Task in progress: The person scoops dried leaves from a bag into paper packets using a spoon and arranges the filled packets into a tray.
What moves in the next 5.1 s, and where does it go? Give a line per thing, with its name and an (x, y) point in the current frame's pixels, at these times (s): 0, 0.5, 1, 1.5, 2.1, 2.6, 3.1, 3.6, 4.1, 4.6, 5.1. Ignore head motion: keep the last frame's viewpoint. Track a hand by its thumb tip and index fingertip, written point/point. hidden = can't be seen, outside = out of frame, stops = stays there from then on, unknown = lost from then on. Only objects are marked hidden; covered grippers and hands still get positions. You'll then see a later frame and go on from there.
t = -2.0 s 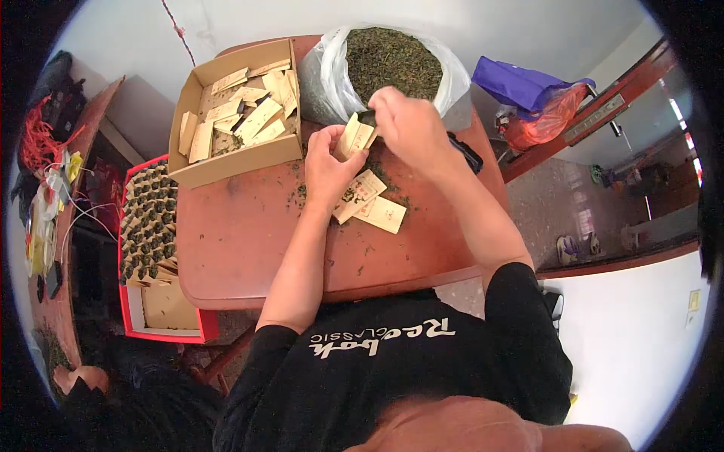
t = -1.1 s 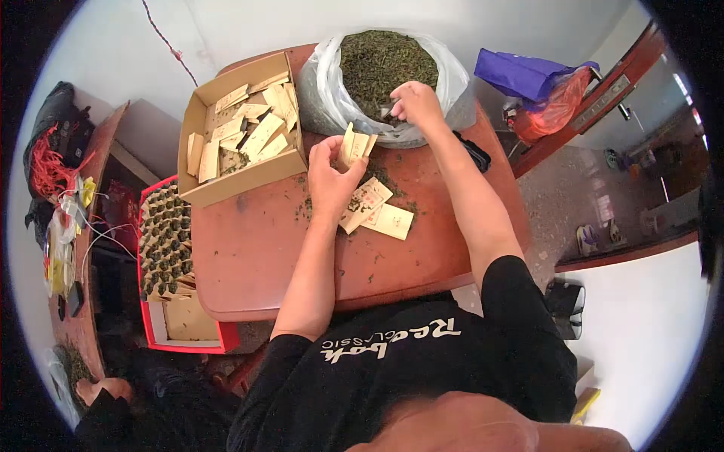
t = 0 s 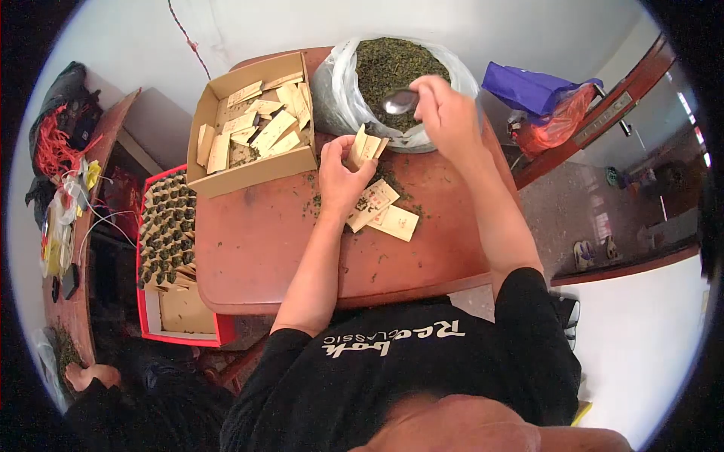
metal spoon: (405, 101) (404, 115) (383, 127) (426, 134) (463, 155) (456, 160) (454, 165) (451, 163) (448, 166) stops
kraft paper packet: (365, 149) (364, 150) (364, 148) (357, 144) (160, 306) (192, 279) (194, 274) (181, 291) (181, 291) hidden hidden
left hand: (371, 161)/(354, 141) (369, 162)/(354, 140) (370, 161)/(352, 141) (364, 160)/(345, 137) (174, 303)/(161, 303) (202, 273)/(188, 273) (201, 278)/(187, 280) (302, 400)/(297, 403) (431, 434)/(455, 450) (438, 349)/(429, 356) (369, 222)/(360, 187)
right hand: (424, 91)/(417, 91) (426, 99)/(417, 103) (400, 116)/(394, 117) (467, 134)/(456, 125) (492, 162)/(486, 151) (485, 162)/(477, 154) (482, 163)/(474, 158) (479, 162)/(470, 157) (477, 163)/(466, 159) stops

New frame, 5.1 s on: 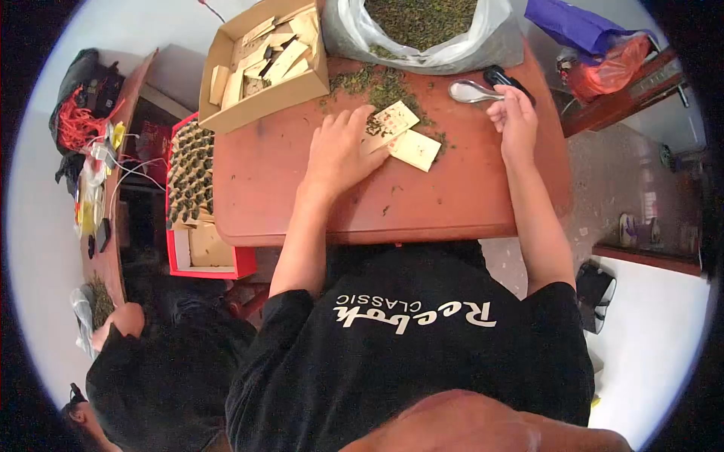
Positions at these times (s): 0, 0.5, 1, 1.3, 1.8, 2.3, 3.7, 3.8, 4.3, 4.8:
metal spoon: (475, 93) (447, 92) (426, 92) (435, 80) (413, 77) (423, 75) (420, 73) (420, 73) (406, 74) (408, 72)
kraft paper packet: (387, 125) (367, 101) (391, 93) (387, 93) (391, 91) stops
left hand: (380, 149)/(369, 110) (368, 116)/(360, 64) (405, 109)/(379, 65) (397, 110)/(383, 70) (395, 108)/(383, 63) (401, 111)/(386, 73) (395, 110)/(381, 76) (393, 111)/(380, 78) stops
right hand: (509, 93)/(496, 89) (479, 94)/(465, 89) (456, 89)/(444, 86) (474, 86)/(460, 79) (449, 85)/(441, 78) (456, 60)/(441, 65) (448, 44)/(433, 58) (445, 40)/(433, 56) (413, 51)/(423, 62) (418, 46)/(424, 57)

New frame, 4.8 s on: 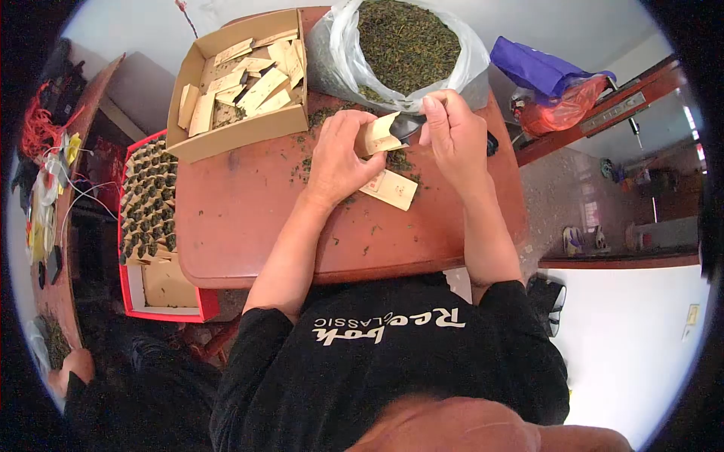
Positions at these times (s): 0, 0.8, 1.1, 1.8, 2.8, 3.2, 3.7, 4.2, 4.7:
metal spoon: (412, 122) (438, 64) (429, 64) (412, 64) (377, 104) (388, 110) (390, 101) (404, 89) (419, 70)
kraft paper packet: (381, 134) (368, 126) (363, 121) (361, 116) (364, 123) (371, 125) (367, 126) (363, 120) (362, 117)
left hand: (376, 152)/(371, 123) (368, 142)/(357, 112) (360, 139)/(350, 108) (362, 134)/(349, 104) (366, 139)/(351, 112) (372, 145)/(358, 113) (369, 143)/(356, 112) (367, 139)/(351, 110) (367, 137)/(348, 110)
right hand: (428, 100)/(426, 109) (467, 51)/(461, 50) (427, 48)/(428, 53) (434, 54)/(420, 56) (393, 100)/(391, 94) (398, 97)/(393, 98) (419, 88)/(403, 85) (416, 63)/(412, 73) (444, 57)/(430, 59)

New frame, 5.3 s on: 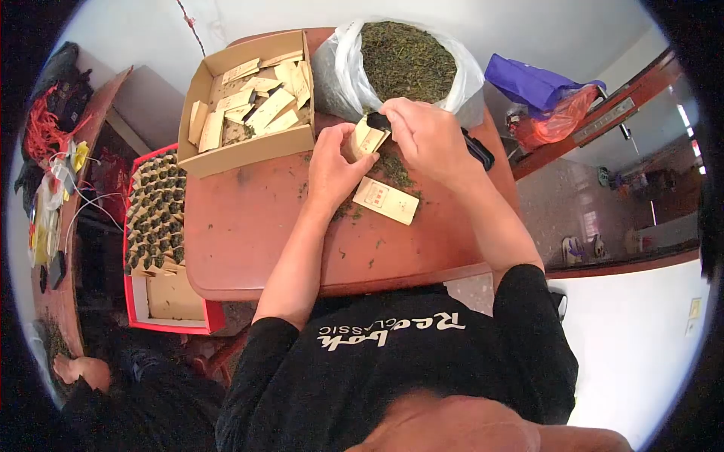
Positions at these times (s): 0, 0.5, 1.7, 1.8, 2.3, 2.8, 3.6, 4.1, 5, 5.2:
metal spoon: (380, 120) (408, 109) (385, 119) (377, 125) (463, 136) (456, 140) (457, 141) (451, 145) (456, 155) (451, 160)
kraft paper packet: (366, 139) (364, 140) (365, 137) (364, 139) (172, 245) (146, 283) (141, 266) hidden hidden hidden
kraft paper packet: (386, 200) (386, 200) (386, 200) (386, 200) (386, 200) (386, 200) (386, 200) (392, 203) (392, 157) (402, 159)
left hand: (372, 156)/(353, 130) (372, 155)/(353, 129) (371, 155)/(352, 129) (371, 156)/(353, 129) (194, 245)/(168, 238) (156, 278)/(146, 283) (156, 270)/(142, 269) (381, 210)/(399, 176) (393, 170)/(398, 142) (404, 171)/(409, 143)
right hand: (395, 113)/(390, 107) (422, 81)/(422, 86) (407, 123)/(399, 115) (400, 137)/(392, 126) (495, 139)/(486, 131) (487, 145)/(479, 138) (483, 150)/(478, 139) (485, 149)/(474, 144) (483, 161)/(470, 155) (476, 161)/(463, 160)

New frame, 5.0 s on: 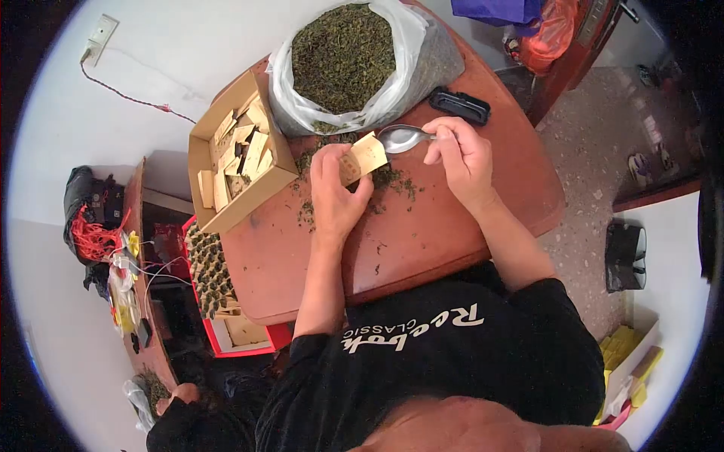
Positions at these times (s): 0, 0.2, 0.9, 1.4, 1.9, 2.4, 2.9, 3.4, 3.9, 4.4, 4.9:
metal spoon: (407, 137) (403, 146) (389, 147) (395, 147) (393, 143) (370, 119) (315, 89) (347, 88) (356, 72) (332, 110) (347, 80)
kraft paper packet: (362, 158) (372, 156) (374, 161) (376, 159) (373, 159) (357, 149) (343, 148) (336, 143) stops
left hand: (361, 175)/(347, 148) (371, 171)/(357, 144) (371, 177)/(359, 150) (372, 177)/(357, 152) (367, 179)/(352, 155) (352, 169)/(335, 151) (342, 167)/(322, 149) (335, 162)/(314, 147) stops
right hand: (442, 129)/(428, 128) (433, 134)/(421, 137) (422, 137)/(406, 141) (428, 130)/(413, 136) (436, 133)/(420, 133) (416, 111)/(399, 108) (318, 76)/(316, 80) (343, 73)/(348, 80) (362, 48)/(358, 59) (330, 77)/(333, 89) (350, 53)/(351, 54)

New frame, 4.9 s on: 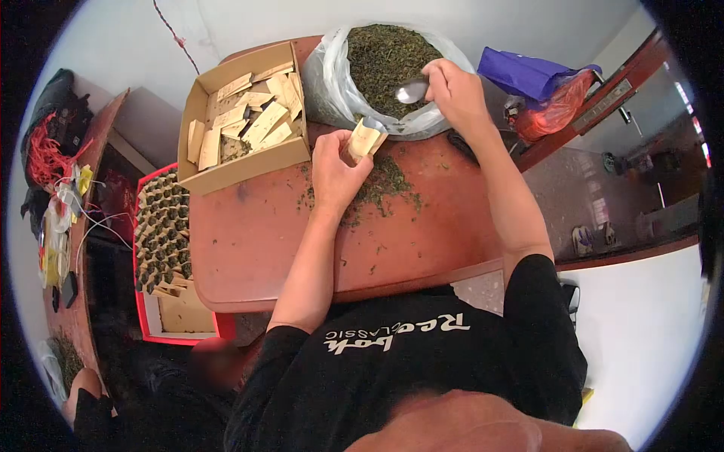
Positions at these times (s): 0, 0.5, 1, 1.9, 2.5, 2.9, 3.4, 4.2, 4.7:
metal spoon: (415, 90) (397, 99) (402, 99) (411, 83) (395, 93) (394, 101) (380, 123) (443, 139) (437, 147)
kraft paper packet: (364, 141) (364, 138) (363, 139) (365, 141) (362, 138) (362, 138) (364, 138) (177, 293) (187, 282)
left hand: (366, 157)/(350, 138) (364, 155)/(347, 137) (365, 155)/(348, 137) (368, 157)/(352, 137) (363, 153)/(347, 135) (364, 153)/(347, 135) (366, 152)/(350, 134) (189, 295)/(175, 292) (198, 282)/(185, 285)
right hand: (432, 72)/(428, 72) (409, 83)/(401, 90) (419, 77)/(408, 87) (433, 61)/(422, 64) (416, 76)/(406, 81) (418, 78)/(406, 84) (405, 124)/(394, 117) (475, 135)/(465, 130) (467, 140)/(457, 136)

